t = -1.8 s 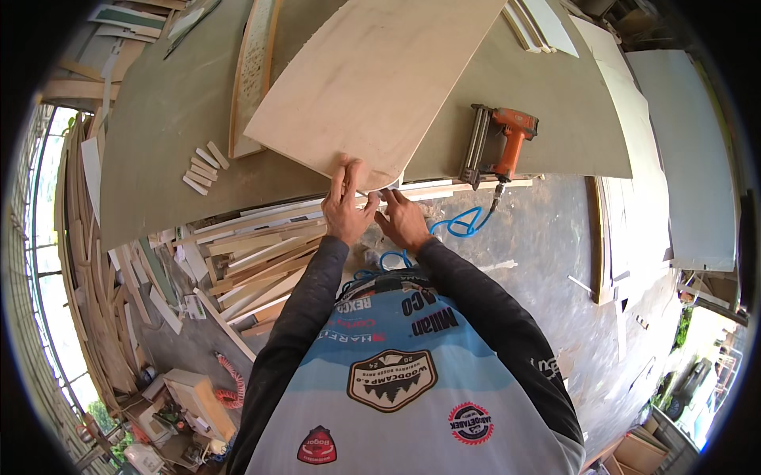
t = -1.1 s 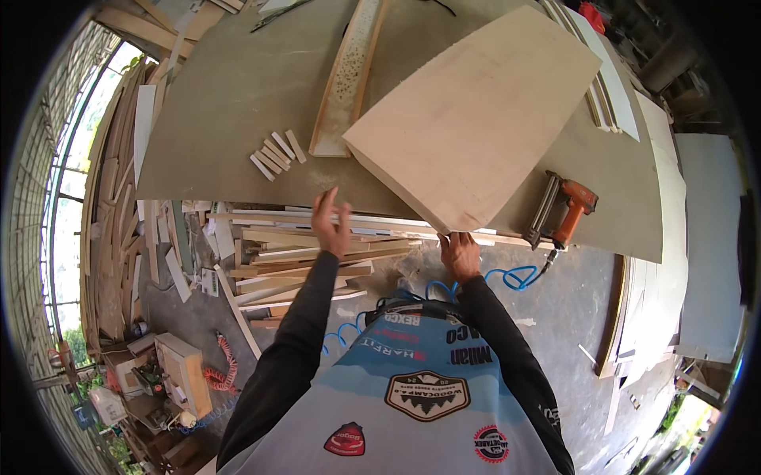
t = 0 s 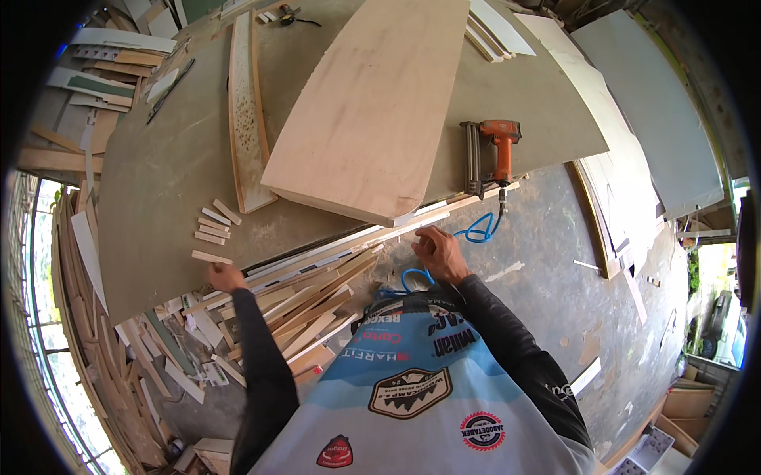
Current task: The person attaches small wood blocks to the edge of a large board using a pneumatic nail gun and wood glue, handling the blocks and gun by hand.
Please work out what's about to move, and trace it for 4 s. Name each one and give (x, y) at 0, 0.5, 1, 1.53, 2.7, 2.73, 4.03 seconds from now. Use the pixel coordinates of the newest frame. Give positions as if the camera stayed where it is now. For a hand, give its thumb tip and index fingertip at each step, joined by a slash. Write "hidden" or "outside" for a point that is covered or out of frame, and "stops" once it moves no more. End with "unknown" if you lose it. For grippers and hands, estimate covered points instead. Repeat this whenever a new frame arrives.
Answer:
small wood block: (212, 256) (405, 249) (399, 223) stops
left hand: (216, 260)/(214, 260) (396, 269)/(395, 252) (386, 231)/(371, 210) (389, 226)/(382, 203) stops
right hand: (415, 249)/(418, 237) (401, 263)/(407, 254) (395, 231)/(397, 217) (394, 229)/(394, 211) (395, 229)/(394, 218) (395, 229)/(394, 219) (388, 230)/(391, 219)

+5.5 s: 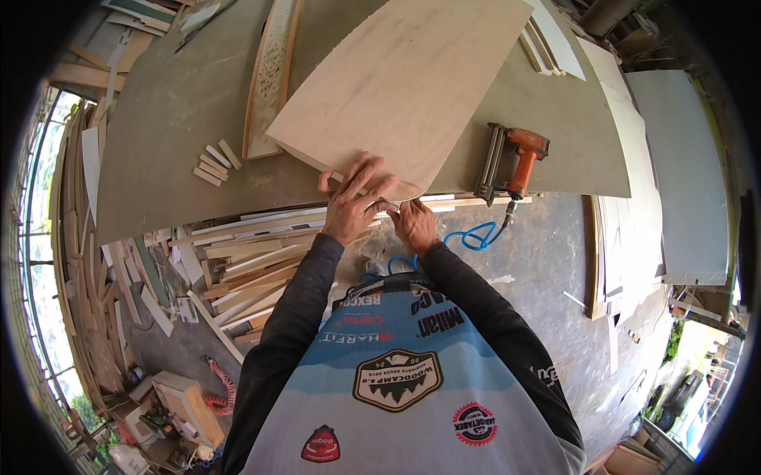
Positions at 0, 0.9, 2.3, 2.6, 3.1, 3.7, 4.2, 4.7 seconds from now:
right hand: (390, 211)/(398, 203) (392, 215)/(398, 202) (395, 214)/(400, 199) (397, 213)/(401, 203) (398, 213)/(400, 205) (399, 215)/(399, 205) (397, 223)/(400, 205) (466, 210)/(474, 196)

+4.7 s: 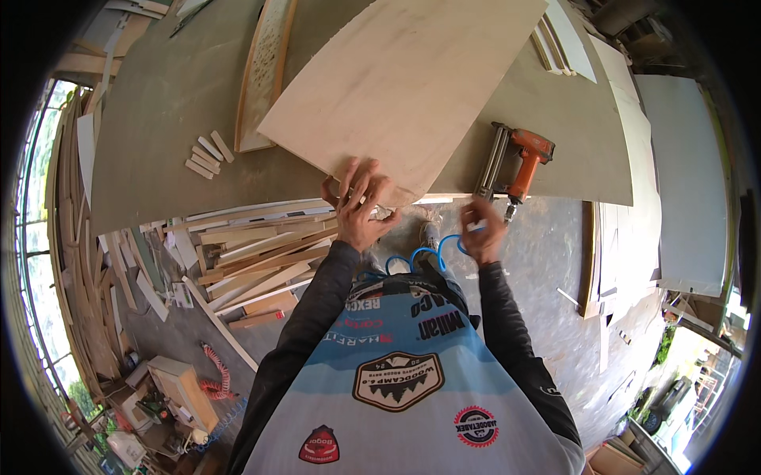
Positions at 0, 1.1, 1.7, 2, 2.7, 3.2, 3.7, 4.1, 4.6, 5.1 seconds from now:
orange pneumatic nail gun: (518, 159) (541, 194) (440, 210) (437, 211) (437, 208) (435, 204) (537, 178) (539, 157) (533, 148) (535, 147)
left hand: (393, 206)/(387, 182) (393, 205)/(386, 182) (398, 205)/(390, 181) (400, 206)/(391, 180) (399, 204)/(390, 177) (397, 203)/(388, 175) (394, 205)/(390, 180) (391, 208)/(377, 174) (279, 208)/(269, 204) (224, 169)/(209, 175)
right hand: (463, 211)/(472, 198) (533, 231)/(525, 212) (454, 255)/(450, 237) (451, 254)/(448, 237) (450, 251)/(442, 227) (452, 247)/(443, 227) (538, 196)/(530, 187) (545, 162)/(535, 162) (542, 148)/(549, 155) (443, 226)/(445, 223)

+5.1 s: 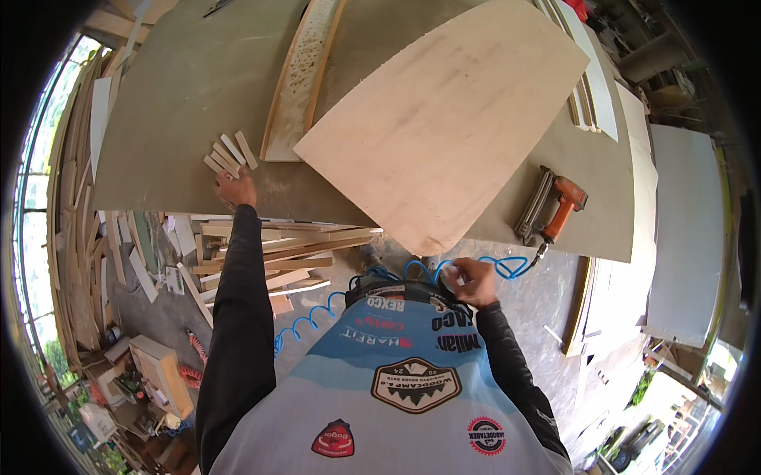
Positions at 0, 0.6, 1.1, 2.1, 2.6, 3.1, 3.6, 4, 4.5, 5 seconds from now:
small wood block: (246, 150) (246, 150) (243, 143) (413, 267) (437, 263) (429, 258) (422, 260) (423, 258) (430, 260) (430, 260)
left hand: (243, 168)/(226, 172) (247, 164)/(232, 166) (253, 150)/(241, 149) (404, 277)/(400, 267) (419, 263)/(414, 253) (412, 255)/(407, 249) (408, 258)/(401, 252) (410, 259)/(399, 243) (418, 252)/(416, 227) (419, 249)/(417, 226)
right hand: (455, 268)/(458, 264) (412, 256)/(413, 242) (411, 258)/(412, 246) (433, 282)/(432, 264) (426, 260)/(426, 247) (421, 255)/(422, 245) stops

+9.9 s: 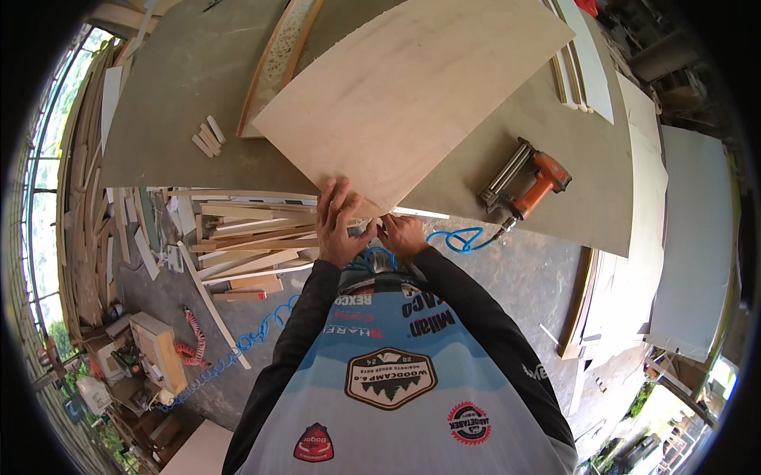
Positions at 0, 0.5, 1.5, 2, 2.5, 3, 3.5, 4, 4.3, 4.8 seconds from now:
orange pneumatic nail gun: (530, 179) (530, 179) (544, 173) (411, 193) (406, 197) (403, 199) (461, 184) (522, 198) (522, 207) (515, 202)
right hand: (376, 227)/(380, 218) (535, 195)/(550, 199) (537, 212)/(527, 182) (428, 242)/(415, 219) (424, 243)/(420, 229) (425, 245)/(418, 230) (465, 234)/(456, 207) (520, 214)/(519, 213) (520, 218)/(518, 217) (513, 212)/(511, 212)

